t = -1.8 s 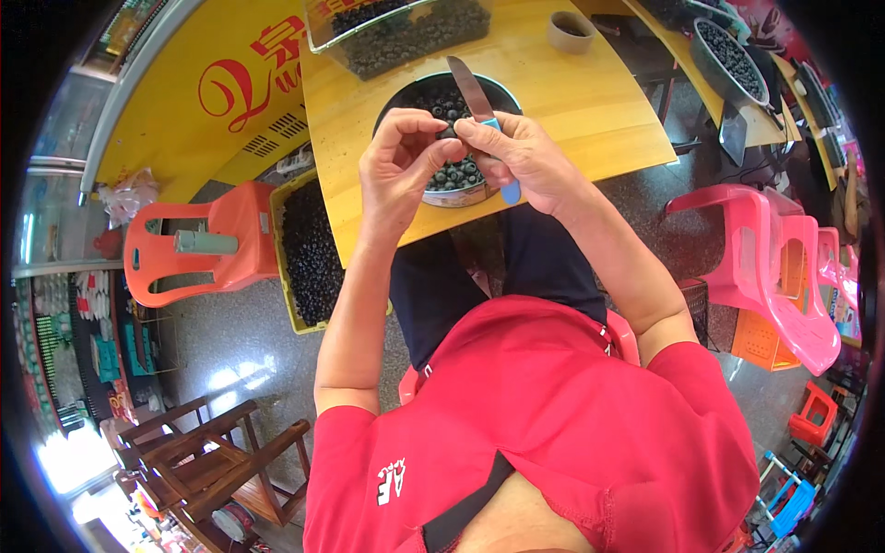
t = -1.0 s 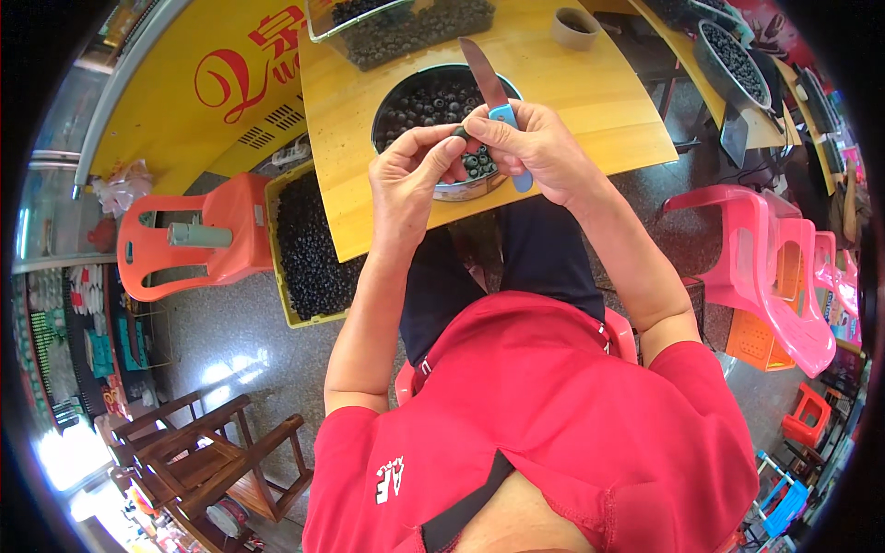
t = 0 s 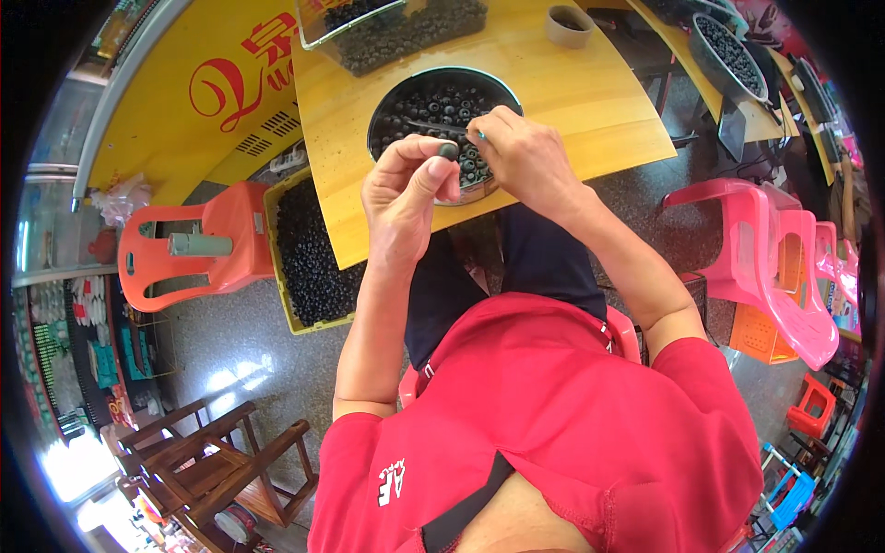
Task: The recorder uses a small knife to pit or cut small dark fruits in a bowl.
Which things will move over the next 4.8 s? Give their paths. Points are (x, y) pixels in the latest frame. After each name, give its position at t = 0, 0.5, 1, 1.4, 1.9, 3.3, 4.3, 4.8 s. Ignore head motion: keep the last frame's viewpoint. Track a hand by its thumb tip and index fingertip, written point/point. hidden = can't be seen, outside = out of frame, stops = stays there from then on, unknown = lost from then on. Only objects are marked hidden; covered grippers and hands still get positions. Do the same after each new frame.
small knife with blue handle: (474, 134) (485, 123) (531, 108) (530, 116) (506, 113) (480, 141) (488, 122) (494, 122)
left hand: (441, 159)/(443, 146) (444, 156)/(443, 142) (414, 107)/(418, 110) (448, 134)/(445, 124) (462, 148)/(461, 131) (447, 146)/(445, 132) stops
right hand: (481, 140)/(480, 130) (462, 127)/(456, 147) (509, 107)/(504, 126) (508, 116)/(503, 132) (476, 122)/(477, 124) (478, 143)/(479, 134) (461, 128)/(457, 137) (471, 129)/(476, 124)

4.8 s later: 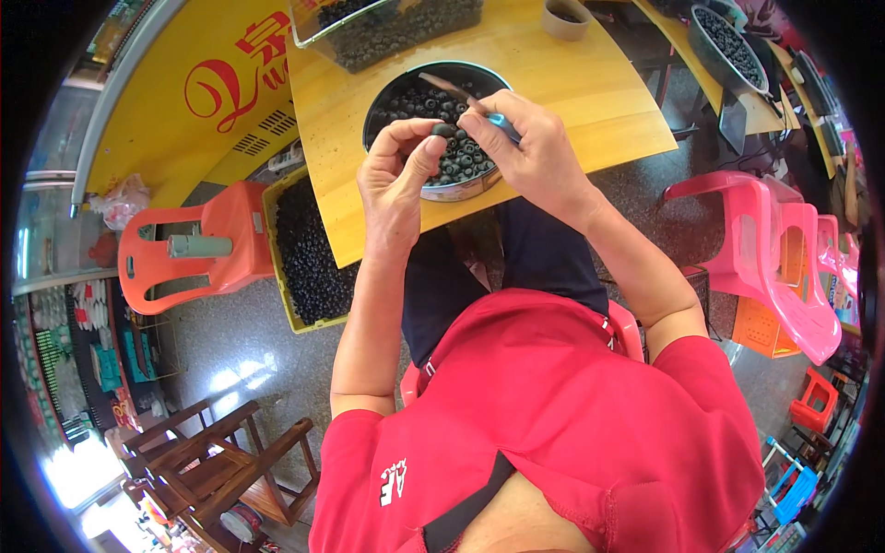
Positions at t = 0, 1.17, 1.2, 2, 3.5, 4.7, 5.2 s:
small knife with blue handle: (489, 116) (511, 107) (512, 107) (497, 101) (484, 127) (483, 115) (520, 96)
small dark fruit: hidden hidden hidden (464, 108) (452, 126) (451, 139) (295, 239)
left hand: (440, 143)/(435, 125) (426, 138)/(426, 124) (427, 141)/(428, 127) (464, 122)/(461, 100) (447, 137)/(448, 132) (454, 154)/(451, 132) (279, 236)/(277, 227)
right hand: (466, 124)/(472, 118) (501, 113)/(507, 103) (502, 113)/(507, 104) (482, 96)/(470, 122) (477, 135)/(479, 124) (458, 119)/(447, 125) (503, 99)/(499, 117)

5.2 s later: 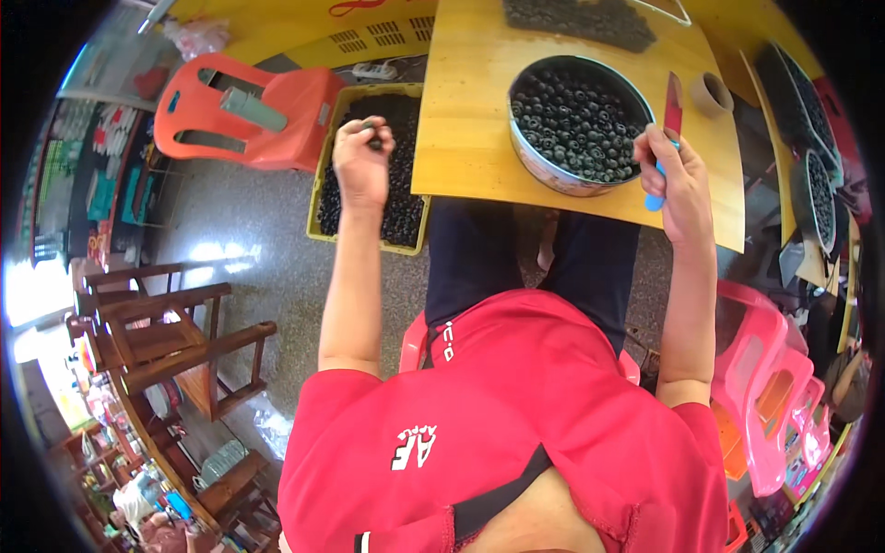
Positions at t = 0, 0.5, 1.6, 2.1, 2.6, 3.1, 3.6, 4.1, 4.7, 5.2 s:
small knife with blue handle: (669, 138) (675, 147) (661, 146) (665, 143) (659, 138) (658, 139) (654, 140) (658, 143) (633, 147) (663, 137)
small dark fruit: hidden hidden (624, 125) (625, 129) (616, 133) (613, 139) (609, 140) (614, 141) (611, 133) (586, 110)
left hand: (361, 132)/(363, 122) (542, 120)/(550, 106) (615, 129)/(617, 110) (613, 133)/(611, 120) (614, 146)/(618, 134) (608, 148)/(614, 133) (604, 148)/(607, 135) (609, 151)/(611, 139) (608, 134)/(609, 127) (584, 97)/(594, 100)
right hand: (655, 132)/(642, 142) (661, 136)/(645, 143) (646, 131)/(629, 137) (645, 133)/(632, 138) (633, 127)/(622, 133) (634, 132)/(625, 140) (630, 134)/(621, 134) (638, 143)/(626, 138) (629, 153)/(634, 145) (652, 134)/(656, 130)

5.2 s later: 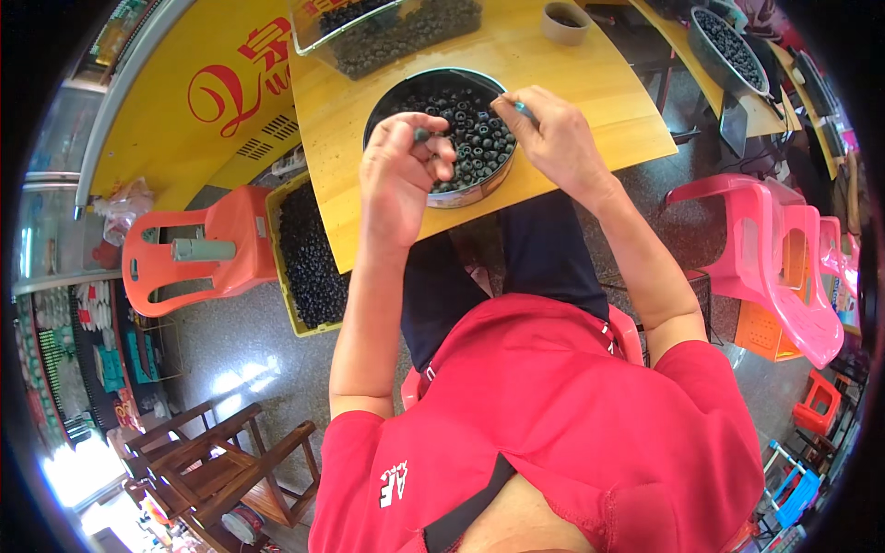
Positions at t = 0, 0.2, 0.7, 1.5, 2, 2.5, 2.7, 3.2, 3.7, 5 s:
small knife with blue handle: (517, 104) (530, 102) (538, 106) (534, 101) (509, 105) (504, 112) (502, 116) (499, 114) (498, 117) (470, 138)
small dark fruit: hidden hidden hidden hidden (470, 110) (460, 119) (461, 128) (455, 131) (454, 139) (441, 138)
left hand: (411, 125)/(424, 120) (425, 110)/(431, 114) (486, 129)/(478, 119) (480, 131)/(469, 126) (472, 114)/(466, 104) (464, 127)/(453, 114) (470, 138)/(461, 123) (463, 140)/(461, 131) (455, 152)/(458, 141) (432, 144)/(427, 138)
right hand: (502, 110)/(508, 101) (514, 105)/(520, 100) (519, 109)/(521, 110) (515, 101)/(509, 105) (488, 107)/(473, 112) (481, 113)/(471, 115) (476, 116)/(474, 125) (474, 117)/(471, 123) (469, 126)/(464, 135) (473, 144)/(477, 134)

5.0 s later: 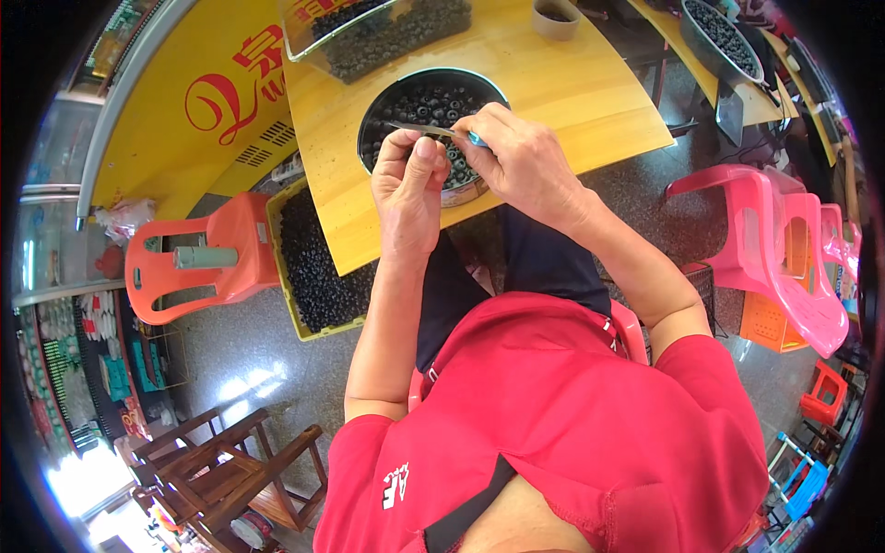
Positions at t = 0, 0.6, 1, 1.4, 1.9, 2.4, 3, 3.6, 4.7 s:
small knife with blue handle: (463, 135) (472, 119) (466, 131) (456, 146) (454, 139) (452, 138) (506, 98) (527, 107) (498, 114)
small dark fruit: (434, 137) (424, 143) (432, 152) (424, 139) (422, 145) (423, 143) (382, 145) hidden hidden
left hand: (425, 143)/(420, 137) (416, 154)/(414, 142) (430, 161)/(432, 148) (418, 148)/(415, 135) (417, 146)/(415, 139) (424, 146)/(422, 142) (368, 125)/(382, 120) (481, 139)/(473, 124) (463, 141)/(455, 128)
right hand: (467, 142)/(470, 131) (460, 130)/(464, 121) (442, 134)/(434, 156) (450, 156)/(453, 143) (464, 141)/(464, 132) (461, 142)/(461, 133) (495, 104)/(503, 96) (513, 112)/(519, 110) (469, 116)/(462, 115)

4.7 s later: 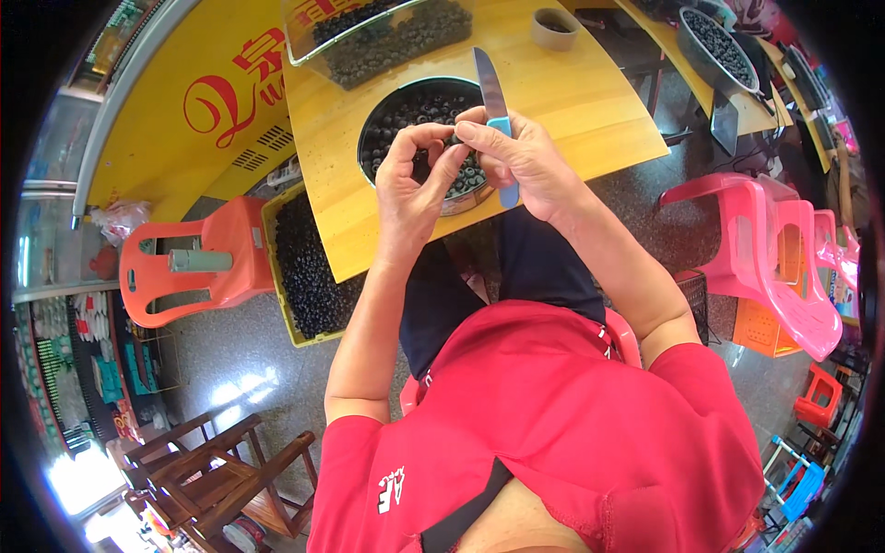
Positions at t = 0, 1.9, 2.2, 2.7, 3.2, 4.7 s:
small knife with blue handle: (499, 124) (459, 150) (461, 149) (457, 145) (445, 144) (455, 147)
small dark fruit: (455, 140) (433, 140) (436, 140) (428, 143) stops
left hand: (464, 150)/(456, 137) (432, 152)/(426, 138) (429, 149)/(428, 137) (425, 150)/(420, 154) stops
right hand: (471, 125)/(464, 125) (466, 154)/(464, 141) (470, 153)/(468, 139) (468, 149)/(466, 136) (452, 149)/(458, 139) (462, 152)/(460, 139)

